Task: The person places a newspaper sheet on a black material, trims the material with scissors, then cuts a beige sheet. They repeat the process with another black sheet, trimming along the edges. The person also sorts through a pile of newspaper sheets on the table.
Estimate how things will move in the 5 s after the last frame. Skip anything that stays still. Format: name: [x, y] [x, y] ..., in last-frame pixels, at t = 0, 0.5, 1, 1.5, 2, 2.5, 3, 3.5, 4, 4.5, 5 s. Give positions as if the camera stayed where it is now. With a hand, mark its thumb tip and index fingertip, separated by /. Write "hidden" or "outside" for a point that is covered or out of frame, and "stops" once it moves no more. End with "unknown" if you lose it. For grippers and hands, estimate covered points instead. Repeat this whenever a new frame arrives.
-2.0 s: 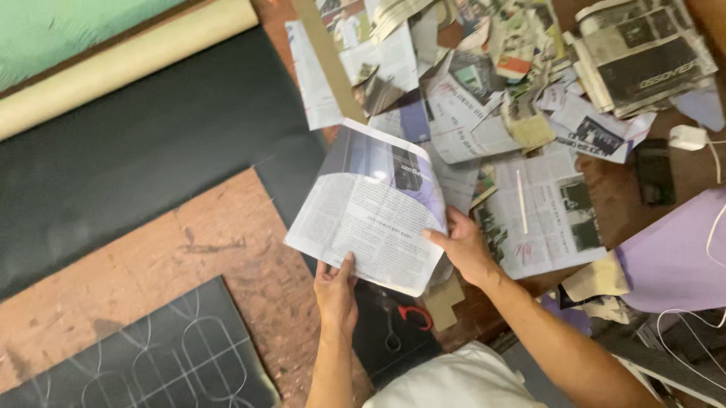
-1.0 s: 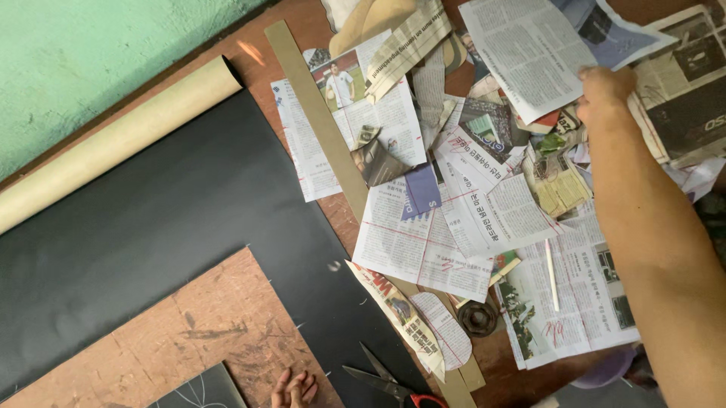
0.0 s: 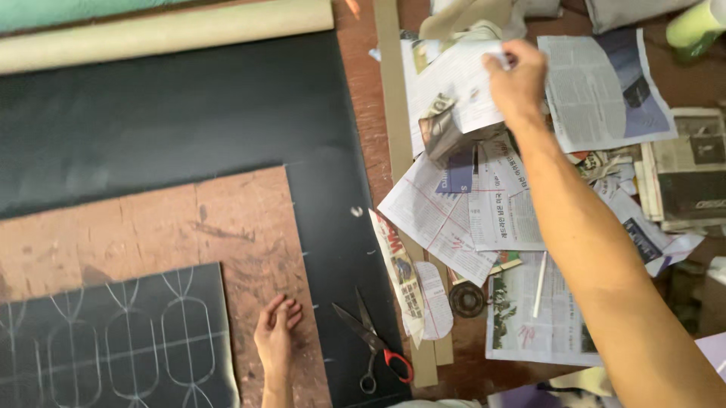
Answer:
newspaper pattern with soccer player photo: [459, 86] [505, 75] [360, 208] [140, 305] [202, 309] [145, 333] [144, 335] [143, 331] [140, 330] [134, 332] [132, 334]
left hand: [281, 305]/[282, 294] [324, 303]/[327, 290] [273, 305]/[249, 276] [59, 382]/[27, 356] [110, 381]/[85, 350] [113, 356]/[103, 330] [233, 347]/[234, 316] [234, 355]/[232, 310] [231, 358]/[226, 301] [229, 362]/[227, 303] [226, 364]/[223, 305]
right hand: [480, 53]/[491, 46] [599, 32]/[604, 22] [324, 305]/[326, 299] [262, 342]/[276, 323] [273, 320]/[291, 298] [238, 345]/[255, 332] [249, 363]/[269, 349] [246, 365]/[263, 353] [243, 369]/[262, 353] [238, 377]/[256, 356] [236, 378]/[255, 358]

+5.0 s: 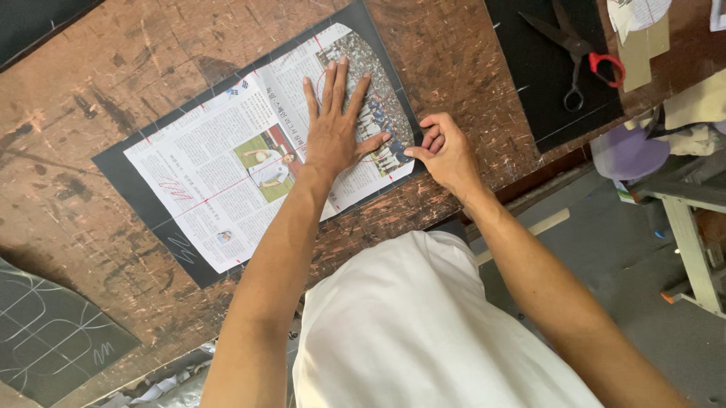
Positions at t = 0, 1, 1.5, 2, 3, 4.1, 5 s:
red and black handled scissors: [579, 48] [579, 48] [579, 48] [579, 48] [579, 48] [575, 52] [432, 235]
left hand: [393, 139]/[366, 74] [389, 143]/[386, 95] [389, 146]/[389, 96] [353, 152]/[335, 110] [395, 172]/[377, 96] [396, 173]/[381, 87] [400, 176]/[400, 116]
right hand: [408, 153]/[422, 125] [404, 156]/[418, 129] [403, 156]/[417, 111] [391, 155]/[379, 110] [390, 157]/[379, 113] [564, 99]/[583, 65] [415, 272]/[416, 259]

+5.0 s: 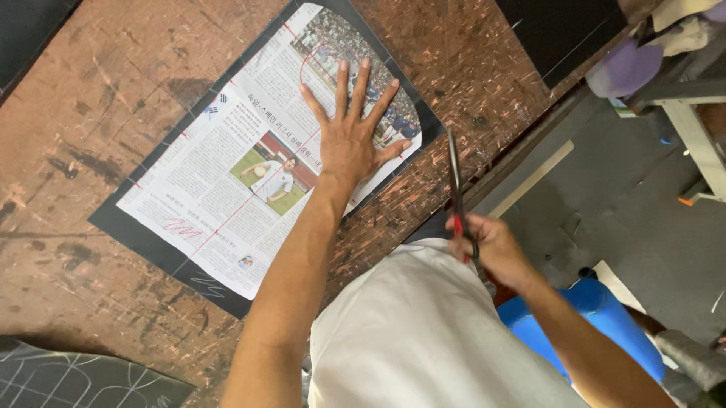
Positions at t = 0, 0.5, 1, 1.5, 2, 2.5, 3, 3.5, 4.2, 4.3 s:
newspaper pattern with soccer player photo: [270, 151] [274, 148] [272, 149] [274, 146] [275, 143] [274, 142] [275, 140] stops
red and black handled scissors: [457, 198] [427, 204] [428, 201] [429, 198] [428, 198] [429, 196] [432, 193] [435, 184] [441, 171] [441, 168]
right hand: [451, 240]/[448, 228] [406, 243]/[413, 235] [405, 238]/[412, 230] [407, 237]/[413, 228] [407, 235]/[413, 226] [408, 234]/[414, 225] [411, 234]/[417, 223] [415, 228]/[421, 217] [423, 215]/[431, 203] [425, 213]/[432, 200]

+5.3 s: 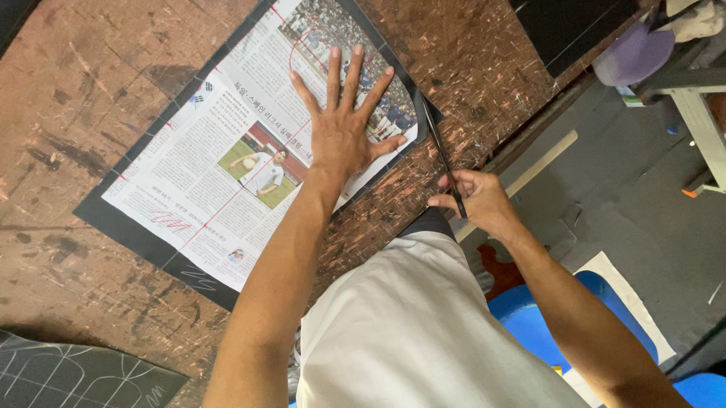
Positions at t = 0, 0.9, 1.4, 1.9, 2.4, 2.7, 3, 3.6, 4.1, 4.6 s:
red and black handled scissors: [442, 153] [452, 150] [449, 150] [450, 149] [452, 146] [454, 144] [456, 143] [463, 180] [444, 155] [444, 151]
left hand: [408, 145]/[392, 69] [410, 145]/[392, 69] [409, 145]/[391, 68] [409, 146]/[392, 70] [409, 144]/[392, 70] [410, 144]/[392, 69] [408, 144]/[393, 68] [410, 142]/[396, 69] [408, 141]/[406, 80] [408, 142]/[407, 81]
right hand: [432, 201]/[441, 190] [446, 196]/[449, 182] [441, 195]/[448, 180] [441, 194]/[450, 180] [445, 192]/[453, 180] [447, 188]/[457, 177] [449, 187]/[457, 174] [436, 224]/[442, 212] [435, 201]/[440, 187] [433, 197]/[443, 186]

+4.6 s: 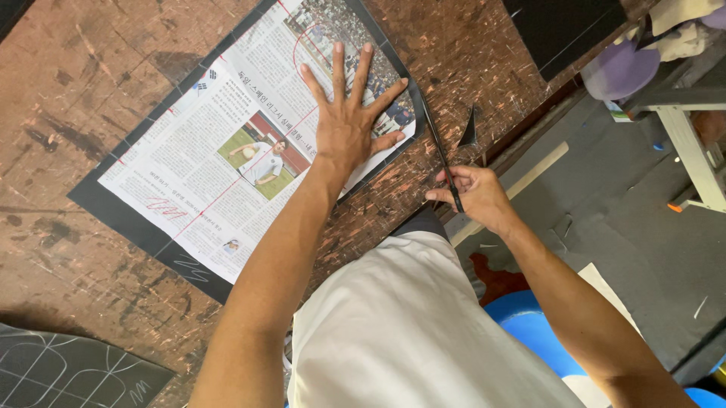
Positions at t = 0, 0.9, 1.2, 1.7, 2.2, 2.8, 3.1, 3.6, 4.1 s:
newspaper pattern with soccer player photo: [259, 129] [257, 129] [257, 129] [258, 129] [258, 129] [259, 128] [256, 128] [133, 112] [119, 144]
chalk-marked black sheet with beige backing: [157, 246] [157, 245] [156, 246] [156, 245] [156, 245] [156, 245] [157, 245] [299, 138] [288, 139]
red and black handled scissors: [440, 151] [442, 150] [443, 148] [444, 147] [445, 142] [448, 140] [456, 163] [484, 103] [489, 75]
right hand: [428, 196]/[438, 185] [432, 194]/[439, 184] [432, 193]/[441, 184] [436, 192]/[440, 183] [437, 186]/[442, 172] [442, 183]/[447, 172] [434, 195]/[442, 190] [460, 153]/[499, 119] [460, 117]/[428, 73]

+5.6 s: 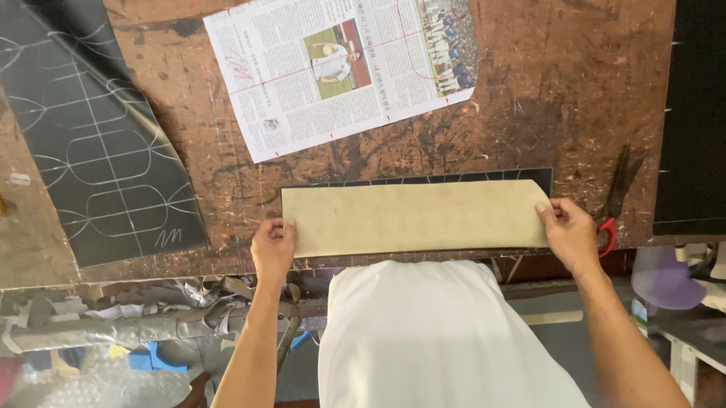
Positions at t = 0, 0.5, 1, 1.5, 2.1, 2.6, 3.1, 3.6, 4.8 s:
chalk-marked black sheet with beige backing: [416, 218] [409, 215] [407, 217] [411, 215] [406, 216] [407, 215] [410, 213] [401, 218] [415, 217]
red and black handled scissors: [614, 204] [614, 204] [614, 204] [614, 204] [614, 204] [614, 204] [614, 204] [614, 204] [594, 230]
left hand: [292, 220]/[288, 224] [285, 205]/[275, 196] [287, 206]/[277, 196] [287, 205]/[279, 197] [287, 206]/[277, 199] [287, 205]/[278, 198] [289, 209]/[276, 198] [517, 219]/[530, 206] [534, 240]/[538, 214]
right hand: [539, 206]/[544, 205] [539, 187]/[546, 187] [539, 189]/[546, 189] [538, 189]/[543, 177] [540, 190]/[543, 178] [540, 189]/[544, 177] [540, 189]/[546, 175] [536, 191]/[545, 177] [583, 267]/[610, 236]

